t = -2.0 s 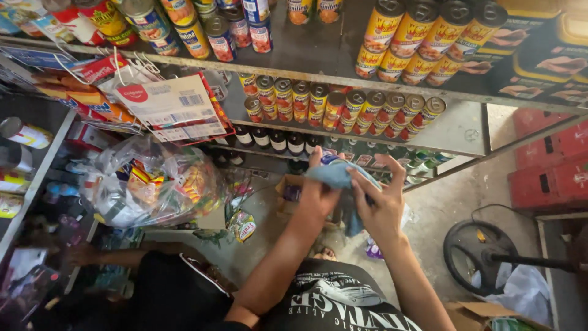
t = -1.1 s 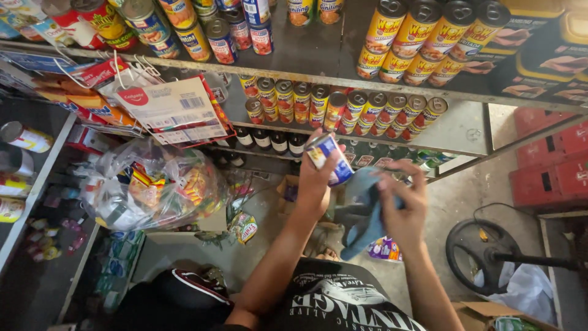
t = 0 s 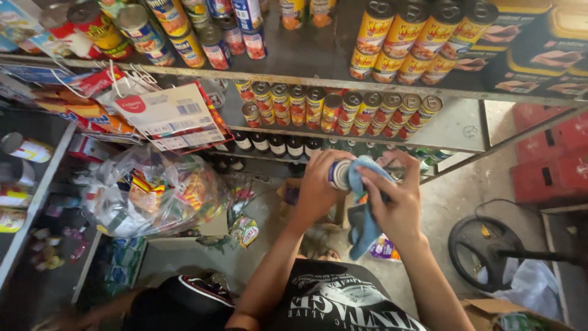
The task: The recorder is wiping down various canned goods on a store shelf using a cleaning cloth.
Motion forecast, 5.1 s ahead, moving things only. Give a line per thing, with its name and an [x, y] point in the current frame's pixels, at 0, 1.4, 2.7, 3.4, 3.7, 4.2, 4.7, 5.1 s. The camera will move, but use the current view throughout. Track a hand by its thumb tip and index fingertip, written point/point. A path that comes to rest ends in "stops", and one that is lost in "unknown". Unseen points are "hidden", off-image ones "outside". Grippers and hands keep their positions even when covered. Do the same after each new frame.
small blue-labeled can: [340, 174] [323, 158] [335, 162] [336, 171] [341, 179] [340, 177] [343, 180] [333, 164]
blue cleaning cloth: [367, 200] [352, 187] [344, 196] [338, 198] [349, 204] [347, 200] [351, 200] [365, 170]
left hand: [351, 186]/[348, 159] [303, 150]/[332, 144] [332, 164]/[322, 131] [355, 171]/[332, 141] [336, 160]/[337, 139] [337, 158]/[345, 148] [348, 171]/[337, 139] [318, 144]/[338, 146]
right hand: [365, 182]/[359, 168] [384, 179]/[380, 156] [345, 168]/[364, 132] [360, 159]/[350, 150] [365, 153]/[351, 150] [371, 157]/[358, 152] [368, 155]/[366, 153] [401, 150]/[377, 142]

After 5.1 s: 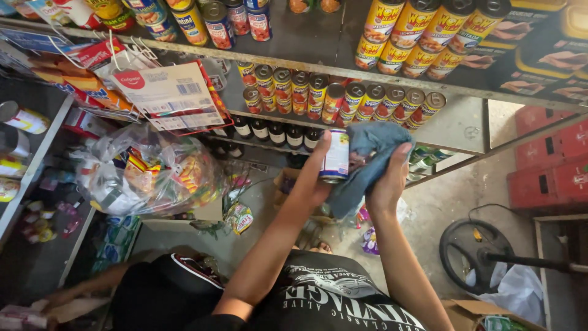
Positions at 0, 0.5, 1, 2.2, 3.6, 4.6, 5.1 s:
small blue-labeled can: [335, 155] [344, 168] [334, 162] [340, 155] [347, 135] [347, 137] [338, 128]
blue cleaning cloth: [367, 163] [363, 171] [353, 173] [355, 162] [362, 167] [368, 174] [373, 196]
left hand: [322, 134]/[342, 138] [353, 165]/[356, 148] [343, 171]/[351, 147] [329, 128]/[351, 127] [329, 115]/[345, 121] [331, 116]/[356, 124] [320, 111]/[333, 111]
right hand: [406, 144]/[382, 135] [366, 132]/[373, 134] [369, 137]/[370, 119] [340, 171]/[355, 134] [366, 197]/[364, 174] [380, 202]/[365, 183] [390, 190]/[388, 173]

